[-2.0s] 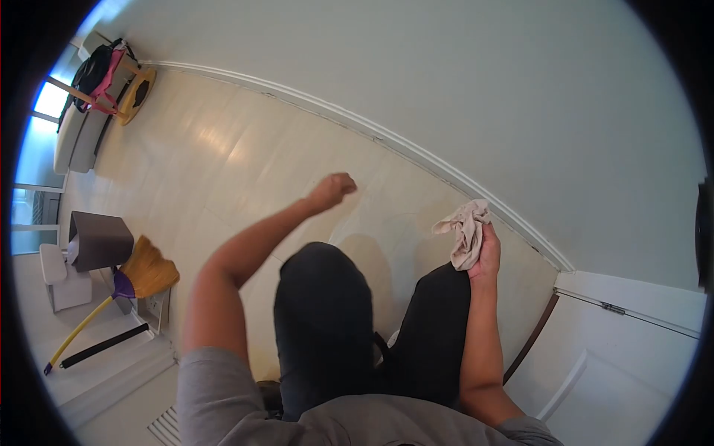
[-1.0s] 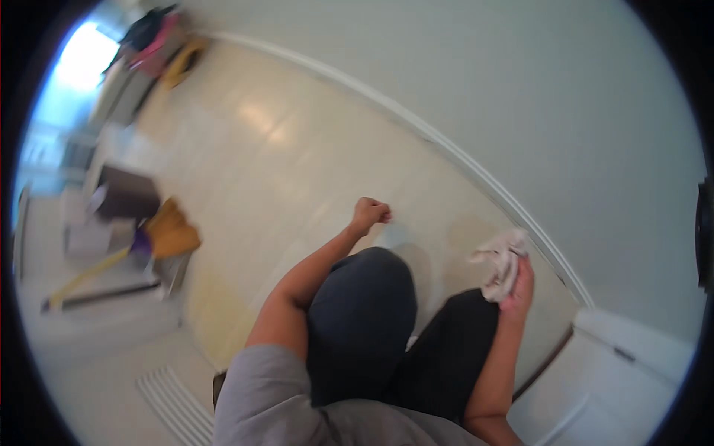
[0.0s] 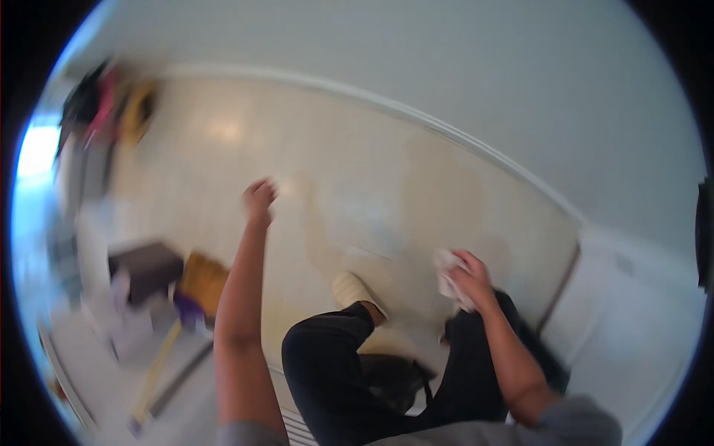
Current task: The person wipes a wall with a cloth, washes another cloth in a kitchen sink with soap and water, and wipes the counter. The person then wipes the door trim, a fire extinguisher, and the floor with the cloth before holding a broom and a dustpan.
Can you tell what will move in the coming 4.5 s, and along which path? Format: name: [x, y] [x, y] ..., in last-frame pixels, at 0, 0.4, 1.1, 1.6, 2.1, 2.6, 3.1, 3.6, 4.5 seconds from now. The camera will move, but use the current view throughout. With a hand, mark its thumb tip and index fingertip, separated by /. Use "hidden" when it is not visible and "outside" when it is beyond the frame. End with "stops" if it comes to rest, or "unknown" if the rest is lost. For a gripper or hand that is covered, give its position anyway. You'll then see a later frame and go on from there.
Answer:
pale pink cloth: [453, 279] [425, 301] [379, 385] [381, 388] [412, 378] [384, 393] [222, 339] [104, 224] [103, 57]
left hand: [267, 181]/[269, 179] [472, 200]/[471, 197] [418, 384]/[416, 384] [399, 381]/[398, 377] [457, 427]/[451, 409] outside [156, 413]/[167, 408] unknown
right hand: [452, 271]/[449, 254] [466, 296]/[462, 286] [407, 400]/[410, 389] [407, 403]/[406, 400] [425, 426]/[419, 428] outside [101, 168]/[107, 163] unknown

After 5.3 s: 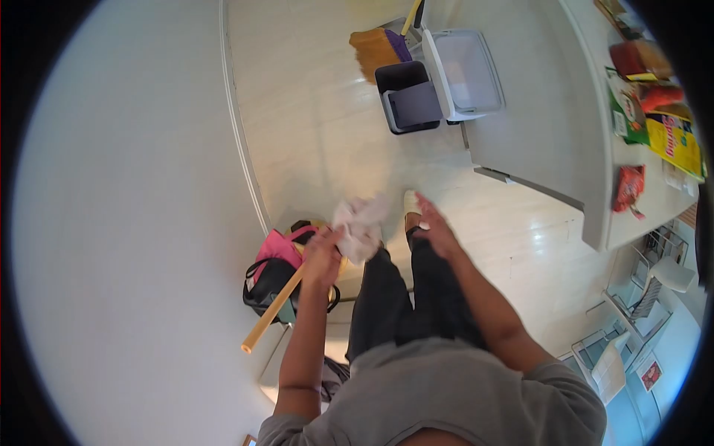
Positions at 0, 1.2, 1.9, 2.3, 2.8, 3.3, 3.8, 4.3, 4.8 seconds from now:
pale pink cloth: [358, 227] [400, 235] [643, 204] [651, 174] stops
dark brown cloth: [301, 230] [345, 196] [545, 331] [655, 336] hidden hidden hidden hidden hidden
left hand: [341, 228]/[344, 219] [338, 209]/[338, 206] [552, 302]/[542, 297] [660, 307]/[655, 305] unknown
right hand: [421, 207]/[416, 199] [394, 227]/[402, 221] [676, 279]/[682, 277] [684, 293]/[683, 272] [695, 265]/[694, 259] unknown

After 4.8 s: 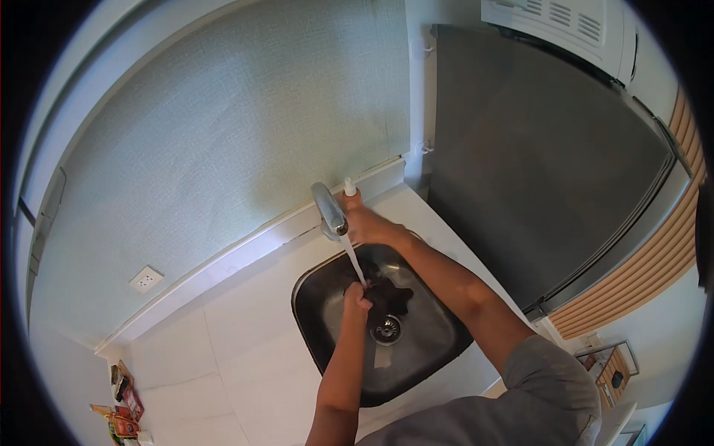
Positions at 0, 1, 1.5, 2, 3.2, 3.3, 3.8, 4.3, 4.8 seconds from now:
dark brown cloth: [386, 300] [413, 321] [413, 323] [410, 321] [388, 316] [385, 313] [372, 302] [385, 319] [382, 319]
orange soap bottle with white pump: [353, 201] [453, 331] [451, 328] [450, 331] [469, 249] stops
left hand: [365, 277]/[366, 275] [393, 297]/[413, 296] [400, 298]/[417, 298] [395, 295]/[413, 297] [382, 292]/[384, 292] [373, 288]/[375, 288] [358, 293]/[365, 292] [367, 302]/[375, 301] [370, 299]/[374, 299]
right hand: [345, 232]/[339, 222] [435, 337]/[423, 305] [437, 332]/[428, 305] [437, 338]/[426, 311] [463, 249]/[484, 226] [471, 256]/[498, 238] [367, 279]/[367, 280] [355, 300]/[356, 299] [372, 272]/[369, 282]

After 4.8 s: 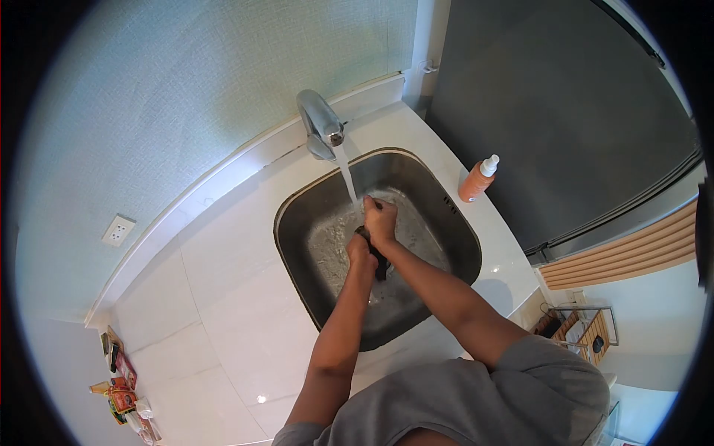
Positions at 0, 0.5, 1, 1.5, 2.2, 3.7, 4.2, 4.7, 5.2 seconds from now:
dark brown cloth: [375, 250] [366, 245] [374, 245] [370, 246] [352, 235] [358, 223] [361, 224] [364, 234] [378, 218]
left hand: [362, 226]/[366, 227] [352, 219]/[348, 224] [349, 223]/[361, 222] [349, 233]/[359, 231] [338, 214]/[353, 211] [337, 223]/[330, 219] [333, 217]/[345, 213] [349, 215]/[360, 208] [415, 260]/[417, 255]
right hand: [365, 195]/[362, 207] [363, 245]/[355, 218] [330, 244]/[336, 239] [359, 211]/[364, 216] [343, 249]/[341, 233] [373, 199]/[379, 197] [367, 205]/[364, 209] [343, 227]/[336, 217] [356, 206]/[359, 219]

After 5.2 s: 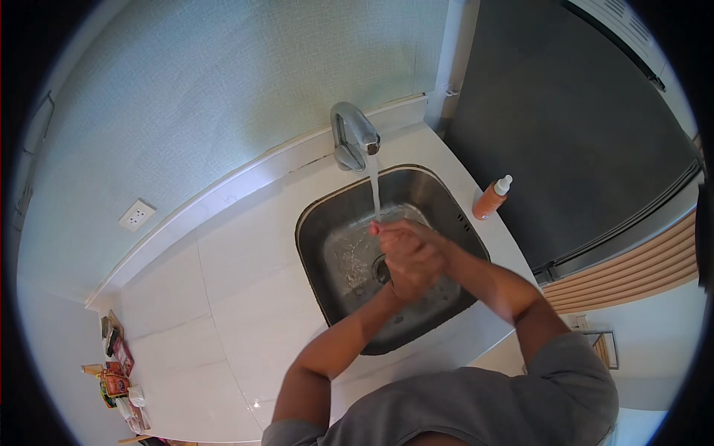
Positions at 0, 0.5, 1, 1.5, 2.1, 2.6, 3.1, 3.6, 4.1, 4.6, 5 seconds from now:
dark brown cloth: [398, 228] [413, 214] [391, 202] [391, 239] [256, 192] [289, 179] [279, 189] [304, 170] [284, 183] [306, 171] [278, 193]
chrome faucet lever: [349, 158] [349, 158] [355, 169] stops
left hand: [432, 267]/[434, 263] [423, 236]/[424, 227] [407, 221]/[409, 208] [379, 230]/[374, 220] [266, 159]/[258, 161] [321, 171]/[313, 166] [306, 174]/[300, 168] [330, 171]/[330, 155] [314, 173]/[309, 166] [336, 166]/[334, 149] [299, 183]/[295, 170]
right hand: [381, 214]/[382, 226] [368, 183]/[383, 200] [351, 166]/[371, 195] [380, 219]/[378, 222] [376, 237]/[373, 235] [370, 256]/[371, 245] [363, 259]/[366, 250] [365, 265]/[368, 249] [367, 262]/[371, 247] [362, 269]/[368, 254] [378, 263]/[384, 252]

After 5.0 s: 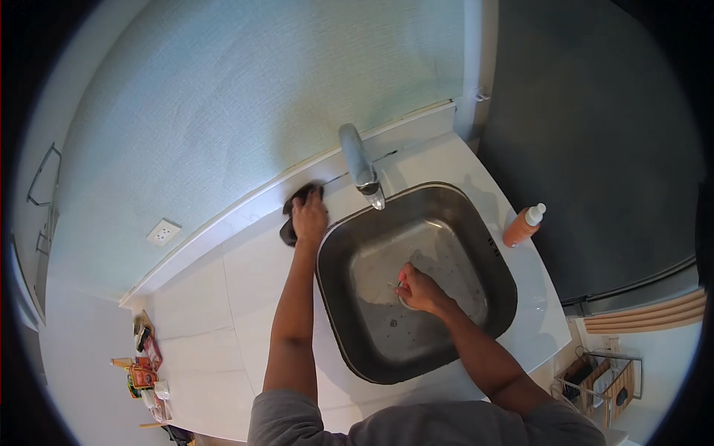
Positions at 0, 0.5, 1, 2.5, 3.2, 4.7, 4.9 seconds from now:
dark brown cloth: [298, 213] [308, 207] [325, 194] [280, 238] [371, 432] [144, 441] [138, 425]
left hand: [319, 203]/[315, 189] [326, 196]/[320, 184] [349, 187]/[347, 175] [300, 226]/[297, 215] [402, 436]/[407, 432] [133, 430]/[133, 427] [129, 415]/[130, 412]
right hand: [397, 290]/[404, 278] [389, 289]/[395, 277] [397, 292]/[404, 282] [408, 281]/[412, 273] [375, 407]/[374, 409] [146, 443]/[145, 434] [141, 428]/[143, 425]

